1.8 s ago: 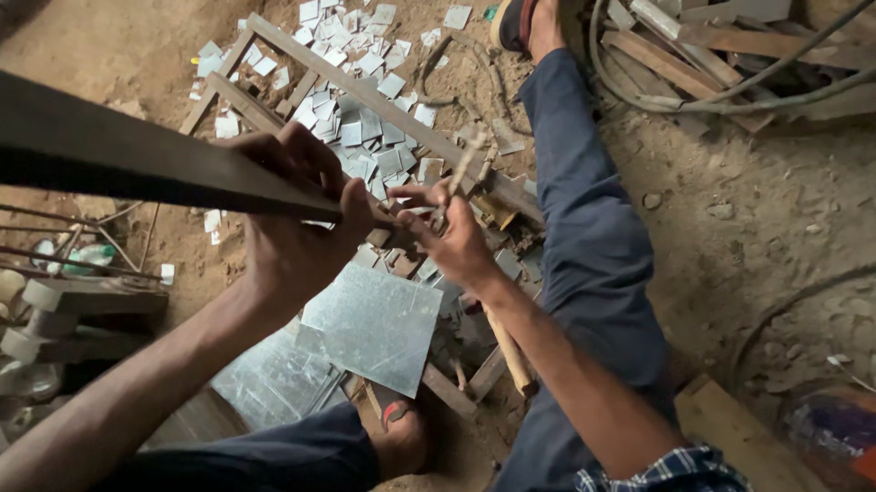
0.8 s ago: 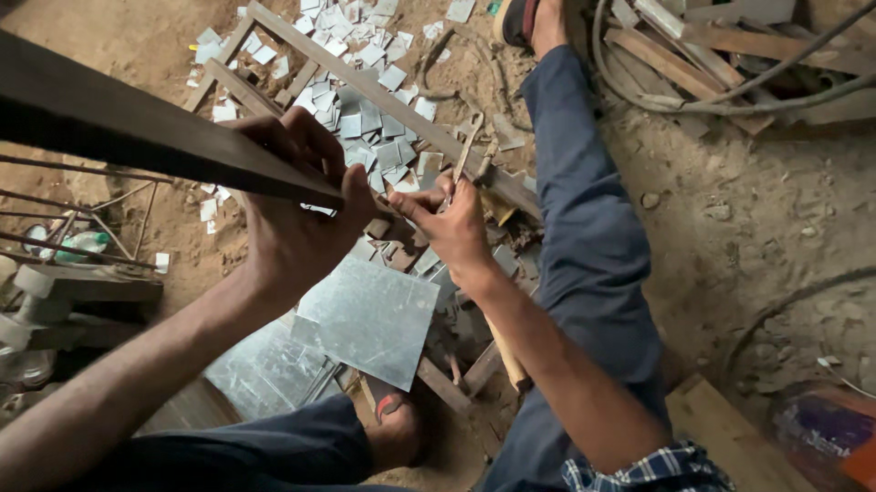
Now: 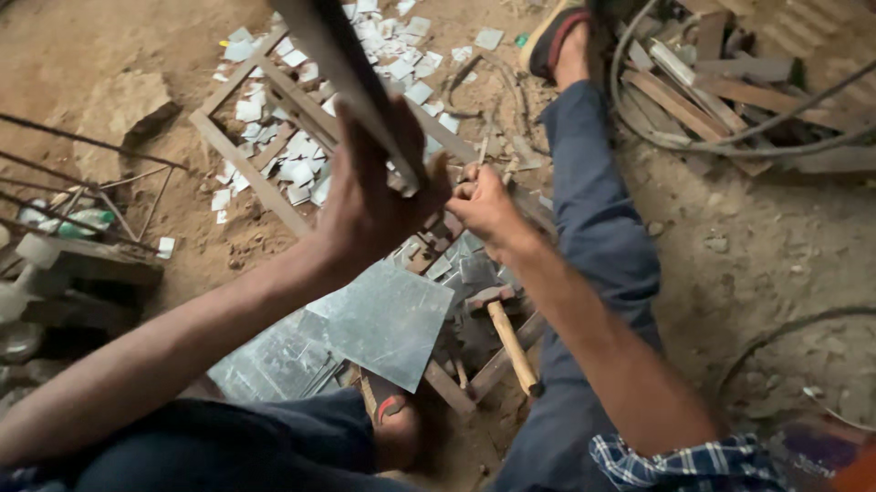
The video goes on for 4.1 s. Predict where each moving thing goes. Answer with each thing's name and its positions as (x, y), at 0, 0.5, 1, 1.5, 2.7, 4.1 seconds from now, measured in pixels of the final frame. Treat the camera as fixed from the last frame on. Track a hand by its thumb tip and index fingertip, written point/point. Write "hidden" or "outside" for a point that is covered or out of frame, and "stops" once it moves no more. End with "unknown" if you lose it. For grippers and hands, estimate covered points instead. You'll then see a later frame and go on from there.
long dark steel shear lever: (349, 75) outside (479, 11) (405, 61) (258, 76) (270, 144)
small steel wrench: (483, 150) (489, 147) (495, 144) (500, 141) (501, 224) hidden
left hand: (444, 164)/(378, 101) (460, 148)/(401, 74) (471, 161)/(405, 101) (462, 165)/(348, 90) (434, 162)/(388, 130) (427, 177)/(398, 173)
right hand: (430, 194)/(453, 171) (451, 183)/(455, 156) (462, 193)/(464, 156) (459, 189)/(478, 178) (499, 232)/(489, 253) (424, 197)/(427, 210)

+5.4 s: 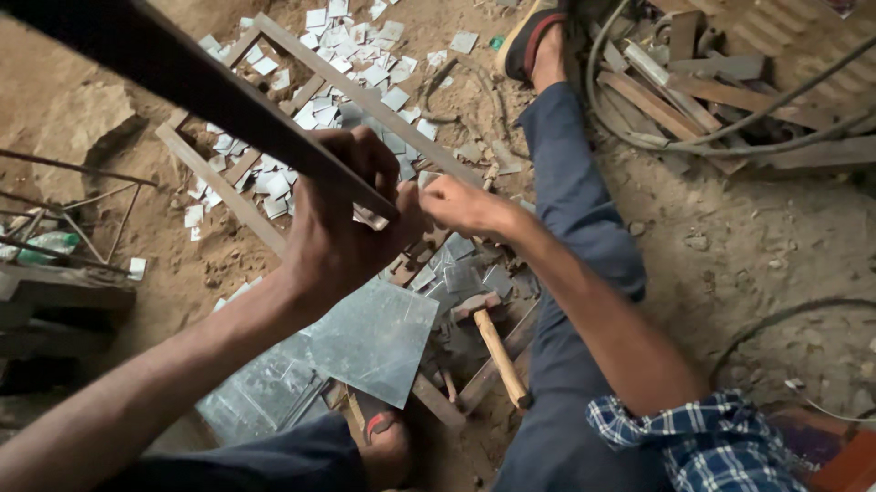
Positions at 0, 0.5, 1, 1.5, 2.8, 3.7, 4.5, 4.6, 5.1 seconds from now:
long dark steel shear lever: (219, 93) (208, 125) (272, 186) (270, 180) (235, 128) (227, 149) (232, 138) (230, 137) (242, 123)
small steel wrench: hidden (432, 196) (426, 192) (430, 218) (461, 248) (452, 244) (452, 244) (449, 250) (459, 252)
left hand: (412, 187)/(361, 151) (405, 194)/(361, 166) (393, 192)/(365, 186) (398, 169)/(354, 165) (391, 145)/(318, 109) (399, 152)/(333, 126) (400, 154)/(348, 139) (403, 154)/(348, 141) (398, 145)/(331, 109)
right hand: (408, 195)/(435, 220) (410, 216)/(408, 209) (398, 214)/(405, 216) (418, 224)/(424, 208) (454, 237)/(460, 233) (443, 239)/(445, 236) (450, 241)/(451, 243) (452, 245)/(458, 256) (446, 246)/(465, 245)

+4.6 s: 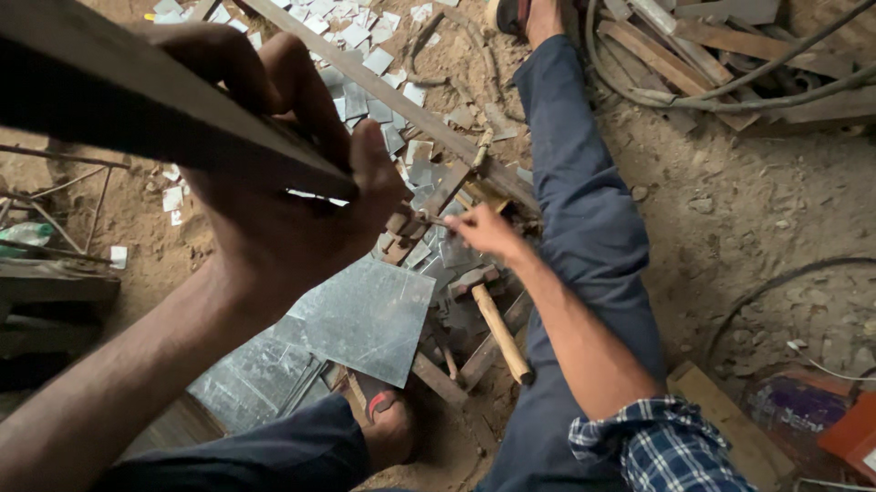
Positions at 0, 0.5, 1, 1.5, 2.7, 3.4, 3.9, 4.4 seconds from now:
long dark steel shear lever: (171, 116) (181, 99) (251, 106) (249, 53) outside (465, 35) (446, 16) (446, 16)
notched galvanized metal sheet: (364, 316) (364, 316) (364, 316) (364, 316) (364, 316) (364, 316) (352, 316) (313, 300)
left hand: (374, 128)/(306, 116) (367, 118)/(276, 80) (368, 107)/(253, 43) (369, 110)/(206, 18) (457, 56)/outside (489, 88)/outside (116, 159)/(110, 151) (273, 307)/(282, 305)
right hand: (443, 218)/(450, 228) (437, 219)/(457, 217) (433, 220)/(458, 213) (433, 216)/(451, 222) (462, 212)/(469, 210) (449, 220)/(454, 238) (425, 275)/(421, 277) (402, 342)/(396, 313)

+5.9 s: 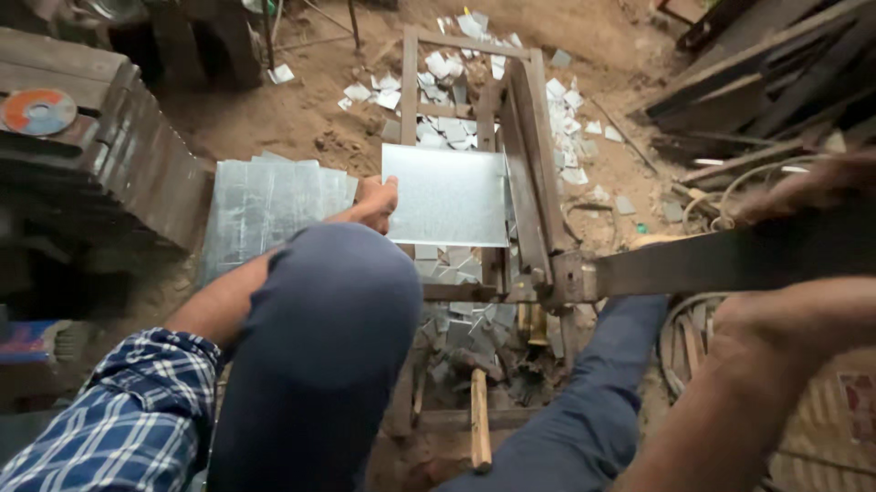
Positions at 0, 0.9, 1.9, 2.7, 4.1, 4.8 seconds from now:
long dark steel shear lever: (746, 257) (723, 194) (717, 202) (716, 203) (620, 440) (680, 223)
notched galvanized metal sheet: (445, 197) (447, 197) (449, 183) (450, 184) (453, 191) (448, 233)
left hand: (397, 167)/(400, 175) (425, 180)/(414, 172) (420, 172)/(409, 170) (421, 174)/(412, 170) (435, 168)/(422, 154) (421, 207)/(410, 186)
right hand: (832, 214)/(869, 159) (875, 110)/outside outside outside (836, 202)/(819, 156) (799, 225)/(784, 190)

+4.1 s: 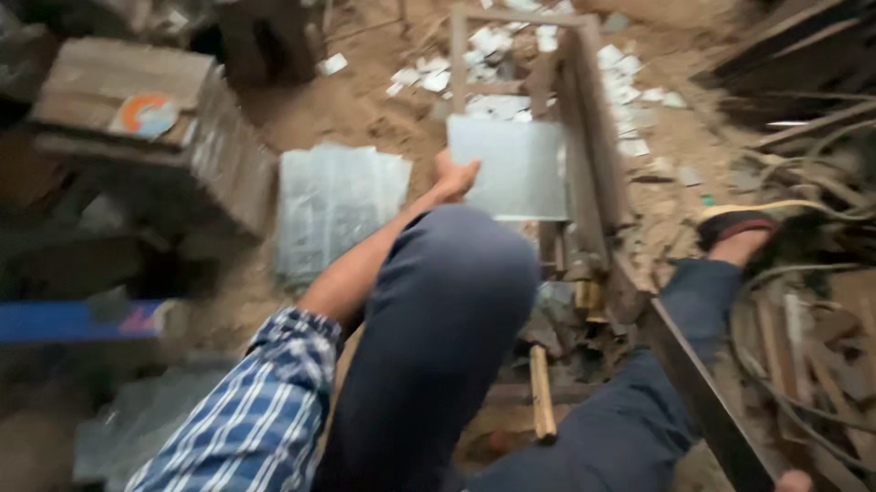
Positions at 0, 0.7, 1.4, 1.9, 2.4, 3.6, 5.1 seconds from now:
long dark steel shear lever: (712, 410) (784, 193) (835, 236) stops
notched galvanized metal sheet: (509, 169) (506, 212) (504, 225) (480, 261) (481, 257) (510, 270) (489, 281)
left hand: (491, 147)/(477, 134) (478, 187)/(465, 166) (494, 179)/(505, 145) (471, 210)/(472, 207) (481, 218)/(474, 208) (469, 215)/(490, 149) (486, 270)/(496, 283)
right hand: outside outside (546, 318)/(539, 311) (552, 324)/(542, 326) (535, 321)/(533, 329) (551, 330)/(552, 332) (527, 328)/(520, 343)

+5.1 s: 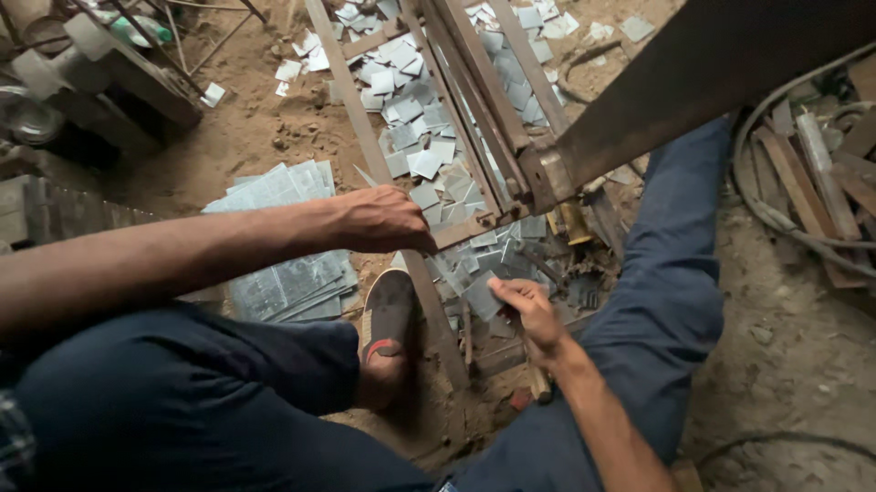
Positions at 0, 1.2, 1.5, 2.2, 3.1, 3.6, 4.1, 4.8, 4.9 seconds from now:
notched galvanized metal sheet: (431, 253) (452, 259) (450, 258) (457, 256) (455, 239) (451, 250) (456, 257) stops
left hand: (417, 246)/(437, 253) (427, 239)/(419, 237) (429, 242)/(427, 242) (435, 238)/(437, 238) (428, 222)/(418, 222) (425, 233)/(423, 233) (429, 239)/(436, 235) (428, 240)/(434, 236) (423, 236)/(430, 233)
right hand: (494, 282)/(492, 301) (490, 306)/(496, 293) (482, 304)/(497, 284) (524, 285)/(521, 278) (523, 273)/(538, 246) (523, 265)/(509, 266) (506, 284)/(509, 280) (511, 271)/(505, 288) (511, 270)/(502, 280)

